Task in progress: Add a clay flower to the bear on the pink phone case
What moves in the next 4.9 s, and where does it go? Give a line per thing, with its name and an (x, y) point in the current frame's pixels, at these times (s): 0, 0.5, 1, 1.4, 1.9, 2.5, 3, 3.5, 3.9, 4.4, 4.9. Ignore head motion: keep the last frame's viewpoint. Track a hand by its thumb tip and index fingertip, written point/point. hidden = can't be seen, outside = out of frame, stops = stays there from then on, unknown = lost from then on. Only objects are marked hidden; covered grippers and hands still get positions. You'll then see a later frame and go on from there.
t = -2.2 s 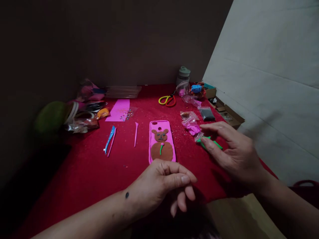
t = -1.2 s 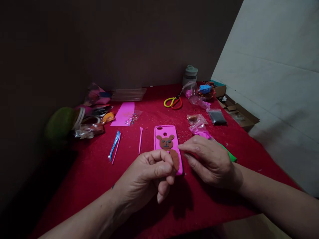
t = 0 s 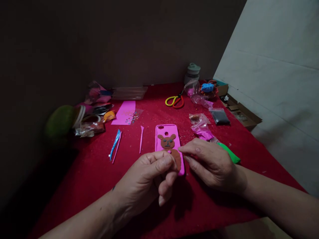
left hand: (174, 155)/(176, 173) (176, 158)/(177, 170) (176, 159)/(179, 172) (175, 158)/(173, 176) (177, 159)/(177, 174) (175, 156)/(175, 177) (177, 159)/(177, 175) (179, 158)/(177, 175) (177, 158)/(175, 179) (179, 162)/(179, 180) (179, 163)/(181, 184)
right hand: (188, 158)/(178, 155) (187, 158)/(178, 157) (187, 161)/(178, 159) (186, 161)/(176, 158) (187, 162)/(177, 157) (188, 162)/(178, 159) (186, 163)/(178, 160) (187, 164)/(177, 163) (184, 170)/(176, 163) (182, 170)/(177, 167) (183, 171)/(176, 166)

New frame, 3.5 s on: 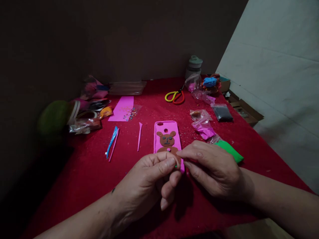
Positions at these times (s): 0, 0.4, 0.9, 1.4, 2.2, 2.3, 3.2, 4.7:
small green clay leaf piece: (176, 166) (178, 166) (179, 166) (181, 167) (184, 156) (184, 156) (180, 164) (169, 155)
left hand: (179, 157)/(177, 176) (177, 157)/(175, 180) (179, 161)/(179, 181) (179, 162)/(181, 185) (177, 163)/(186, 163) (177, 162)/(185, 164) (179, 163)/(179, 178) (152, 151)/(153, 155)
right hand: (187, 164)/(177, 162) (185, 170)/(176, 164) (182, 171)/(177, 168) (183, 172)/(176, 166) (184, 158)/(179, 155) (184, 157)/(179, 154) (182, 166)/(178, 163) (173, 153)/(165, 152)

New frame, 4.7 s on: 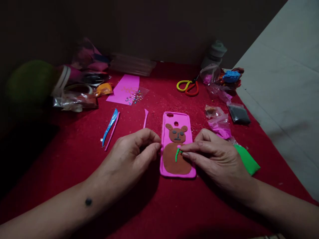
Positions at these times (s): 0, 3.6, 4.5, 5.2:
right hand: (186, 151)/(178, 149) (190, 154)/(180, 153) (194, 156)/(182, 154) (198, 146)/(191, 134)

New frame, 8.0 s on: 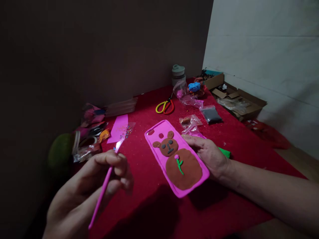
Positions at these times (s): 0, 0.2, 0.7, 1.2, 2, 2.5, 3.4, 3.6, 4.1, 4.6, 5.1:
pink phone case with clay bear: (175, 157) (174, 155) (169, 158) (167, 163) stops
pink sculpting tool: (105, 184) (100, 188) (133, 195) (142, 198) (145, 198) (142, 201) (141, 195) stops
small green clay leaf piece: (181, 163) (178, 161) (172, 169) (172, 174) stops
left hand: (125, 176)/(122, 166) (124, 172)/(135, 163) (153, 188)/(161, 185) (158, 194)/(166, 189) (157, 194)/(166, 190) (156, 196)/(165, 193) (158, 193)/(165, 191) (159, 192)/(166, 190) (159, 191)/(166, 188) (159, 189)/(167, 188) (159, 192)/(165, 191)
right hand: (181, 139)/(181, 145) (179, 140)/(183, 144) (175, 146)/(181, 150) (173, 150)/(181, 154) (173, 150)/(180, 154) stops

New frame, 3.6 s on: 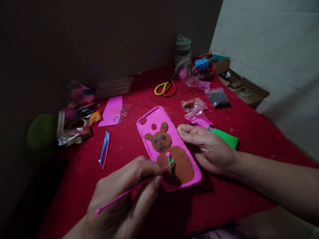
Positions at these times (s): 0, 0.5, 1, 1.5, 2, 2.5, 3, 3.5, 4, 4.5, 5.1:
pink sculpting tool: (136, 187) (139, 184) (135, 185) (138, 185) (135, 187) (138, 186) (137, 188) (138, 186) (137, 189) (132, 194) (131, 192)

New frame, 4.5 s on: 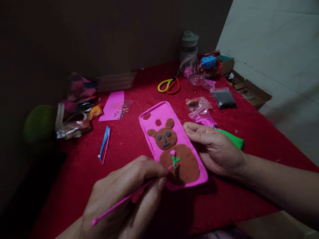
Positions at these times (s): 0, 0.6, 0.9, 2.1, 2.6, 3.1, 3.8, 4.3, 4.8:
pink phone case with clay bear: (172, 146) (171, 146) (170, 146) (168, 151) stops
pink sculpting tool: (135, 193) (134, 191) (121, 193) (129, 124) (135, 140) stops
bag of green clay: (231, 139) (231, 139) (231, 139) hidden (225, 147) (256, 232) (240, 221) (243, 222) (243, 219)
small green clay leaf piece: (178, 159) (178, 160) (177, 157) (173, 154) stops
left hand: (159, 183)/(168, 183) (156, 181)/(168, 178) (149, 179)/(163, 175) (131, 135)/(139, 127) (131, 134)/(137, 126) (210, 213)/(237, 227) (205, 191)/(215, 196) (207, 196)/(214, 209) (212, 200)/(222, 202)
right hand: (183, 132)/(189, 137) (183, 133)/(190, 138) (182, 132)/(189, 137) (196, 141)/(186, 138) (217, 148)/(218, 132) (228, 194)/(229, 183) (226, 203)/(228, 196) (227, 205)/(228, 197) (229, 205)/(231, 195)

